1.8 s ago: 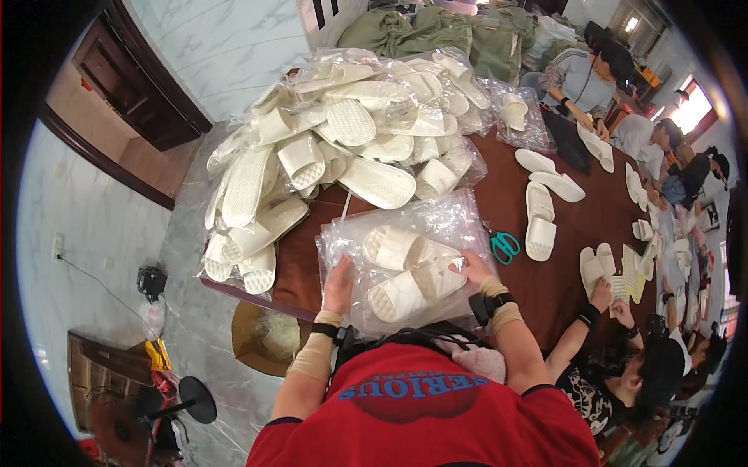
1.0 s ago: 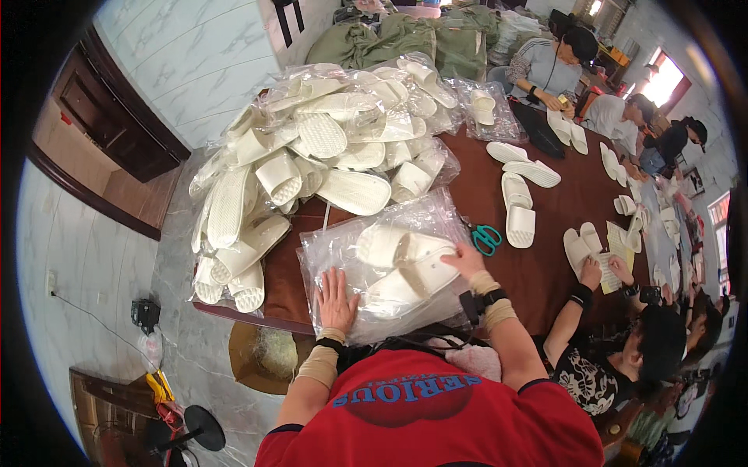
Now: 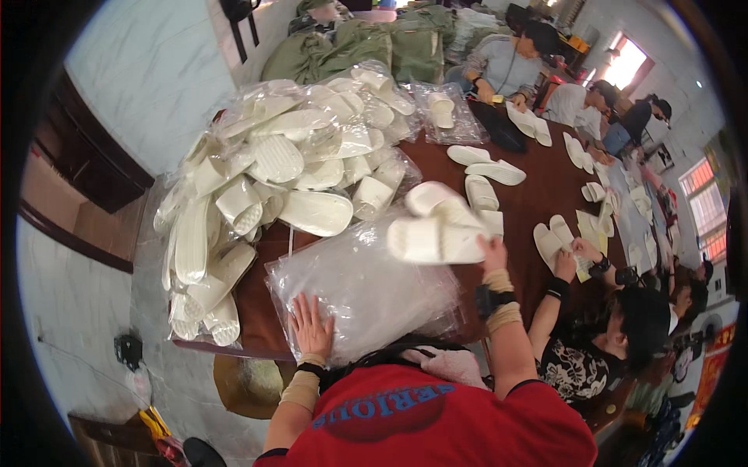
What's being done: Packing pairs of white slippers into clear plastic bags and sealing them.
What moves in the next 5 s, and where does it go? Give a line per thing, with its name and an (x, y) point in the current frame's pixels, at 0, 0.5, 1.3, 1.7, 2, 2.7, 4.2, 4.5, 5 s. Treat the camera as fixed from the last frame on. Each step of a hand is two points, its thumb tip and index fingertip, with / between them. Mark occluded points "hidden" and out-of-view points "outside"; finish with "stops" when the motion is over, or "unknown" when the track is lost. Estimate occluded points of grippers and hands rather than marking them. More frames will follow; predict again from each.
pair of white slippers: (442, 228) (462, 182) (462, 182) (462, 182) (462, 182) (462, 182) (462, 182) (462, 182) hidden
pair of white slippers: (316, 210) (316, 210) (395, 216) (353, 295) (363, 291) (364, 287) (354, 287) (346, 291) (427, 247)
left hand: (331, 319)/(313, 296) (327, 322)/(309, 300) (328, 320)/(310, 299) (318, 324)/(311, 302) (316, 324)/(311, 300) (325, 321)/(316, 298) (295, 324)/(293, 306) (296, 319)/(282, 301) (315, 320)/(302, 300)
right hand: (477, 240)/(481, 240) (376, 212)/(370, 212) (424, 213)/(416, 185) (382, 250)/(381, 254) (409, 265)/(410, 263) (406, 273)/(411, 266) (396, 273)/(395, 257) (381, 273)/(381, 259) (468, 224)/(471, 210)

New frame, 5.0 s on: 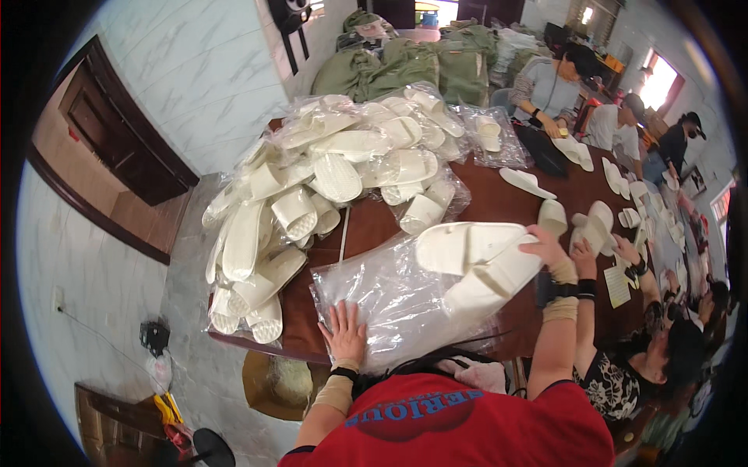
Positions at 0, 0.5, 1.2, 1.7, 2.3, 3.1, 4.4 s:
pair of white slippers: (482, 266) (520, 207) (518, 216) (518, 216) (518, 216) hidden hidden
pair of white slippers: (425, 205) (425, 205) (430, 204) (412, 232) (387, 302) (386, 303) (391, 300)
right hand: (522, 248)/(525, 234) (522, 222)/(534, 208) (450, 192)/(451, 189) (455, 233)/(452, 232) (444, 290)/(454, 289) (434, 299)/(435, 290) (434, 293)/(439, 290)

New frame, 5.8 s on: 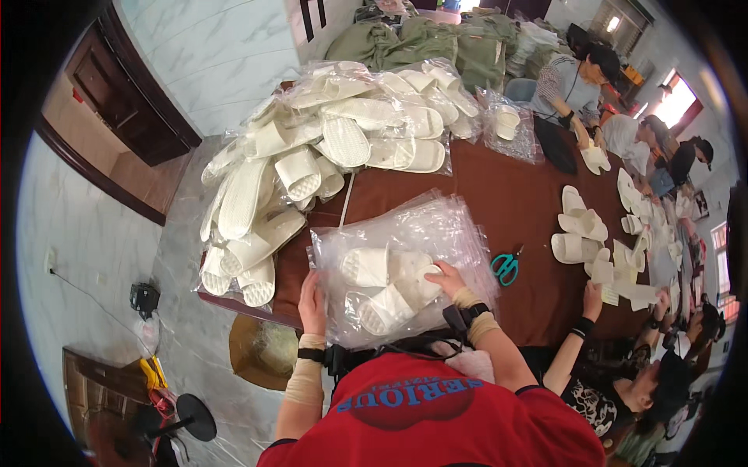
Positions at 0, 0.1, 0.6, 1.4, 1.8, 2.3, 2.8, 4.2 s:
pair of white slippers: (389, 286) (389, 288) (494, 238) (544, 211) stops
pair of white slippers: (407, 153) (407, 153) (407, 153) (407, 153) (419, 167) (468, 189) (407, 261) (412, 265)
left hand: (326, 292)/(323, 275) (339, 290)/(334, 270) (352, 293)/(339, 270) stops
right hand: (422, 276)/(424, 265) (419, 278)/(421, 266) (525, 252)/(528, 247) (420, 177)/(416, 166) (424, 172)/(426, 171) (468, 139)/(469, 141) (462, 202)/(456, 205) (448, 252)/(445, 235)

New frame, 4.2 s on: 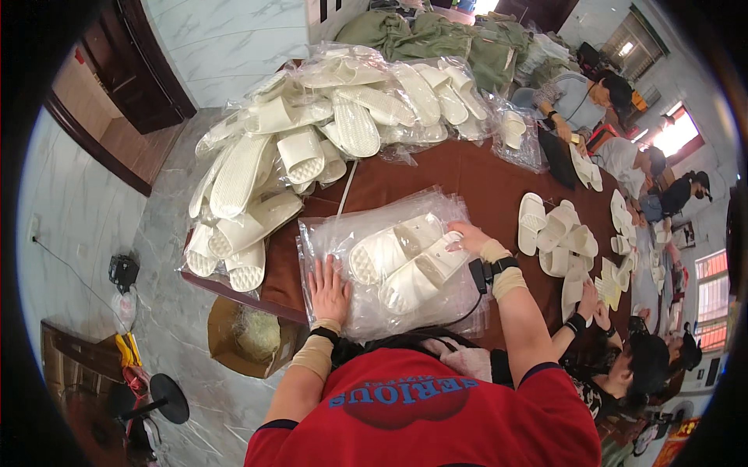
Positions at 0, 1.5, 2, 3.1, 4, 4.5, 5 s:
pair of white slippers: (409, 262) (382, 269) (391, 270) (514, 217) (519, 208) stops
pair of white slippers: (255, 224) (255, 224) (255, 224) (255, 224) (246, 228) (299, 241) (395, 294)
left hand: (347, 284)/(337, 272) (353, 285)/(339, 258) (347, 286)/(333, 260) (354, 291)/(331, 263) (218, 243)/(218, 248) (244, 276)/(237, 257) (340, 308)/(340, 291)
right hand: (447, 253)/(444, 235) (420, 268)/(422, 258) (435, 263)/(438, 255) (522, 259)/(523, 236) (429, 286)/(424, 260) stops

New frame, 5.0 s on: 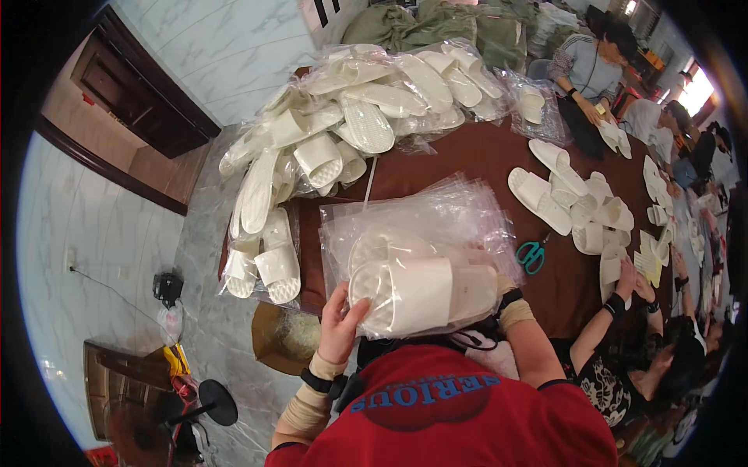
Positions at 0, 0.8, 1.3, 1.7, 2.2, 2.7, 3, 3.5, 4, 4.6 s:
pair of white slippers: (421, 286) (428, 268) (426, 268) (429, 263) (443, 252) (544, 198) (441, 231) (432, 252) stops
teal-handled scissors: (533, 255) (533, 255) (533, 255) (533, 255) (533, 255) (533, 255) (533, 255) (533, 255) (539, 258) (425, 288)
left hand: (362, 303)/(362, 287) (351, 291)/(347, 278) (370, 272)/(365, 251) (374, 276)/(366, 252) (379, 276)/(367, 252) unknown
right hand: (461, 272)/(460, 251) (495, 237)/(492, 230) (473, 272)/(475, 270) (474, 262)/(477, 249) (483, 247)/(490, 236) (579, 219)/(591, 215) (495, 234)/(499, 222) (531, 255)/(539, 244) (533, 262)/(548, 246) (429, 291)/(421, 266)

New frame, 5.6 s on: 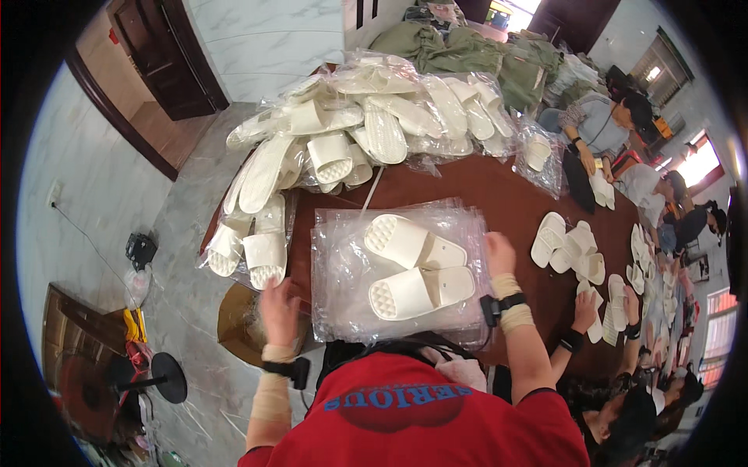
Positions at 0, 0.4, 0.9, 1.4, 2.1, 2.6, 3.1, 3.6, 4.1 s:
pair of white slippers: (420, 267) (422, 273) (425, 242) (401, 243) (495, 214) stops
pair of white slippers: (249, 244) (249, 244) (249, 244) (249, 244) (249, 244) (249, 243) (239, 245) (266, 253) (396, 270)
teal-handled scissors: (486, 271) (502, 265) stops
left hand: (289, 305)/(280, 285) (370, 283)/(366, 254) (365, 279)/(364, 238) (354, 278)/(349, 237) (362, 300)/(364, 271) (269, 269)/(249, 268) (233, 255)/(236, 255) (203, 243)/(207, 230) (284, 222)/(298, 198)
right hand: (482, 242)/(481, 241) (429, 288)/(426, 274) (455, 290)/(456, 290) (411, 271)/(411, 270) (497, 272)/(504, 262) (526, 270)/(523, 271) (494, 272)/(494, 268) (465, 286)/(468, 275) (465, 290)/(468, 278)

